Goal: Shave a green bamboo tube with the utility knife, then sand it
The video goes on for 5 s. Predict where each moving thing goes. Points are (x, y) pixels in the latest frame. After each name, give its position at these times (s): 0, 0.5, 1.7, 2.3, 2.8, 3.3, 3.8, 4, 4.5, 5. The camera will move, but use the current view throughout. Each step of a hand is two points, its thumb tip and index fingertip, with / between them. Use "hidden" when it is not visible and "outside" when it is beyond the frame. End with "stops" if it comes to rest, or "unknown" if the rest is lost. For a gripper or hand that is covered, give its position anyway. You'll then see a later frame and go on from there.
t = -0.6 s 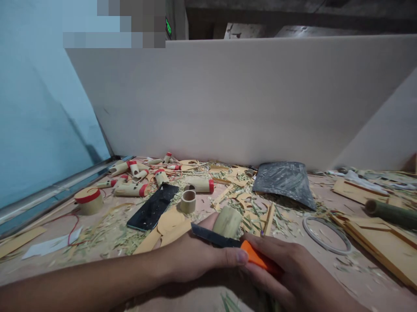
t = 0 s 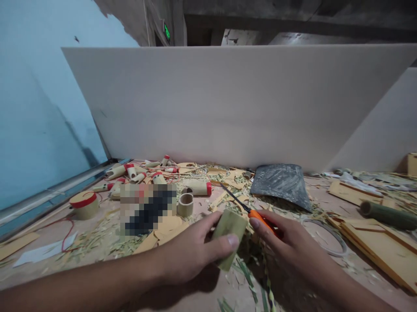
short pale green bamboo tube: (227, 237) (233, 231) (222, 233) (220, 235) (220, 231) (221, 232) (222, 233) (227, 242) (233, 220) (233, 253)
orange utility knife: (255, 218) (264, 216) (247, 255) (267, 204) (250, 233) (242, 249) (257, 210) (257, 214) (268, 211) (265, 223)
left hand: (243, 239)/(239, 225) (237, 227)/(227, 222) (250, 267)/(237, 234) (244, 241)/(229, 236) (240, 244)/(226, 231) (246, 261)/(236, 233) (244, 238)/(230, 233) (244, 236)/(236, 235) (233, 218)/(230, 222) (244, 254)/(239, 255)
right hand: (248, 219)/(250, 233) (248, 225)/(249, 236) (242, 271)/(233, 256) (255, 210)/(263, 221) (244, 239)/(252, 256) (238, 264)/(241, 267) (254, 214)/(253, 216) (252, 217)/(254, 227) (256, 213)/(252, 224) (249, 240)/(258, 247)

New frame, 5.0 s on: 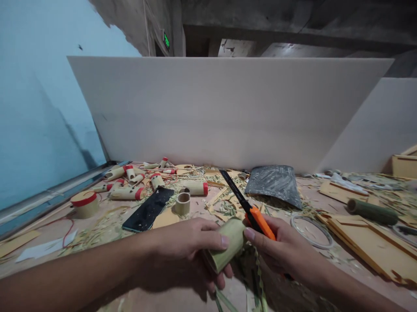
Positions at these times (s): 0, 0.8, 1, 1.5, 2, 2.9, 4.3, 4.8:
short pale green bamboo tube: (226, 244) (216, 225) (217, 225) (215, 227) (217, 225) (217, 228) (219, 232) (219, 237)
orange utility knife: (256, 217) (239, 232) (237, 245) (247, 212) (240, 240) (240, 245) (247, 218) (243, 224)
left hand: (236, 242)/(233, 247) (239, 252)/(231, 242) (240, 254)/(233, 233) (240, 243)/(225, 231) (242, 246)/(234, 244) (246, 253)/(239, 233) (222, 213)/(226, 252) (230, 230)/(227, 233)
right hand: (240, 231)/(251, 239) (237, 244)/(232, 239) (234, 261)/(223, 239) (248, 219)/(243, 216) (236, 251)/(231, 245) (239, 256)/(228, 243) (242, 218)/(243, 234) (238, 226)/(239, 242)

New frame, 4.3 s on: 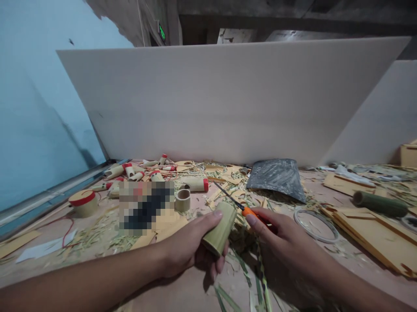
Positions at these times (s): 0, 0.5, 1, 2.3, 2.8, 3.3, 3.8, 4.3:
short pale green bamboo tube: (220, 229) (219, 234) (218, 234) (219, 223) (222, 230) (226, 213) (231, 233) (223, 238)
orange utility knife: (249, 214) (244, 220) (246, 221) (243, 240) (250, 207) (253, 209) stops
left hand: (222, 209)/(227, 249) (231, 228)/(228, 230) (226, 216)/(225, 231) (249, 245)/(247, 233) (234, 219)/(233, 216) (230, 207)/(226, 205) (239, 234)/(237, 230) (232, 221)/(229, 243)
right hand: (243, 215)/(244, 230) (239, 222)/(240, 238) (240, 223)/(242, 238) (241, 255)/(233, 235) (246, 212)/(249, 218) (248, 216)/(248, 222) (248, 221)/(243, 225) (246, 217)/(242, 226)

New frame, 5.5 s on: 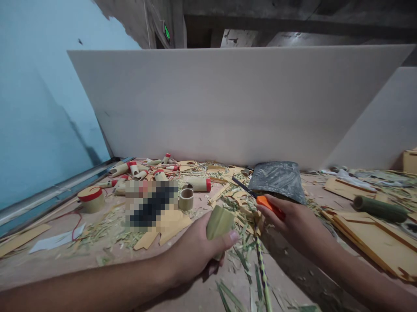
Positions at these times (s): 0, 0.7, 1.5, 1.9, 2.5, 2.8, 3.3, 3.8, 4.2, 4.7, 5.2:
orange utility knife: (262, 200) (251, 215) (255, 205) (250, 213) (259, 217) (256, 222) (257, 221) (249, 222) (250, 218) (249, 222) (248, 223)
left hand: (245, 234)/(229, 232) (231, 235)/(229, 220) (242, 230)/(229, 222) (232, 216)/(229, 219) (221, 207)/(232, 245) (227, 211)/(229, 231) (218, 209)/(235, 253) (221, 209)/(235, 258) (225, 212)/(227, 238) (230, 232)/(225, 227) (224, 235)/(224, 227)
right hand: (255, 209)/(261, 217) (247, 219)/(250, 234) (249, 213)/(251, 217) (246, 217)/(249, 230) (255, 203)/(246, 225) (250, 212)/(252, 244) (250, 207)/(246, 233) (241, 228)/(249, 244) (243, 223)/(252, 240) (242, 226)/(250, 244) (243, 227)/(248, 246)

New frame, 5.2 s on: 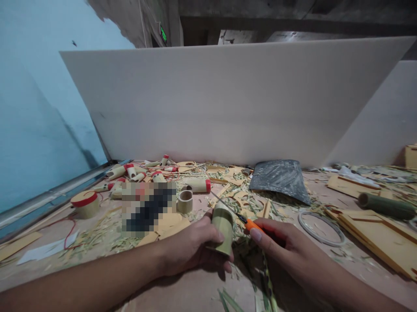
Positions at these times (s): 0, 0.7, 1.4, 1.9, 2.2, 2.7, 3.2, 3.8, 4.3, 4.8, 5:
short pale green bamboo tube: (221, 231) (221, 223) (222, 229) (226, 221) (226, 213) (235, 251) (221, 236) (219, 223) (216, 224) (219, 224) (225, 229)
orange utility knife: (251, 225) (245, 244) (254, 221) (257, 212) (263, 209) (267, 215) (261, 206) (246, 239) (252, 206) (263, 212) (261, 220)
left hand: (225, 239)/(226, 230) (246, 253)/(244, 233) (248, 245)/(234, 237) (243, 233)/(232, 206) (235, 217)/(227, 207) (245, 257)/(242, 240) (241, 241)/(230, 227) (249, 240)/(237, 235) (241, 222)/(226, 219) (249, 243)/(229, 220) (252, 260)/(234, 229)
right hand: (246, 229)/(251, 250) (241, 257)/(245, 265) (252, 228)/(251, 224) (251, 215)/(255, 234) (246, 225)/(246, 226) (256, 235)/(260, 246) (255, 206)/(257, 220) (245, 252)/(232, 223) (251, 211)/(245, 202) (247, 223)/(247, 220) (243, 237)/(245, 234)

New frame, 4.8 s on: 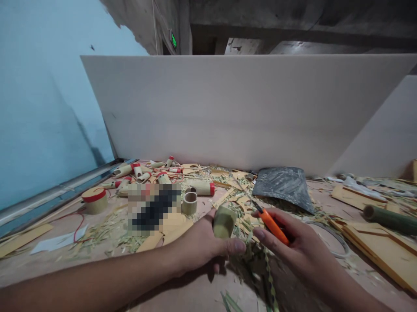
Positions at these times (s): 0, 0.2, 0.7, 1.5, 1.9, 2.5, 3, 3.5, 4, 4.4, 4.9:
short pale green bamboo tube: (223, 227) (228, 232) (228, 229) (225, 223) (223, 226) (222, 221) (218, 222) (222, 225) (221, 218) (220, 222) (221, 224)
orange utility knife: (267, 218) (265, 225) (277, 209) (249, 243) (266, 206) (245, 240) (244, 218) (251, 205) (244, 235) (250, 209) (258, 203)
left hand: (253, 247)/(233, 223) (256, 264)/(237, 233) (253, 249)/(234, 228) (253, 249)/(237, 223) (247, 231)/(231, 223) (246, 247)/(234, 227) (242, 225)/(229, 227) (238, 223)/(230, 220) (246, 242)/(236, 223) (244, 230)/(230, 230) (247, 238)/(231, 220)
right hand: (251, 227)/(251, 225) (247, 240)/(249, 238) (258, 217)/(262, 224) (248, 256)/(235, 237) (260, 214)/(259, 207) (244, 254)/(231, 227) (246, 222)/(242, 208) (245, 208)/(249, 221) (243, 246)/(232, 231) (247, 211)/(248, 212) (255, 208)/(256, 214)

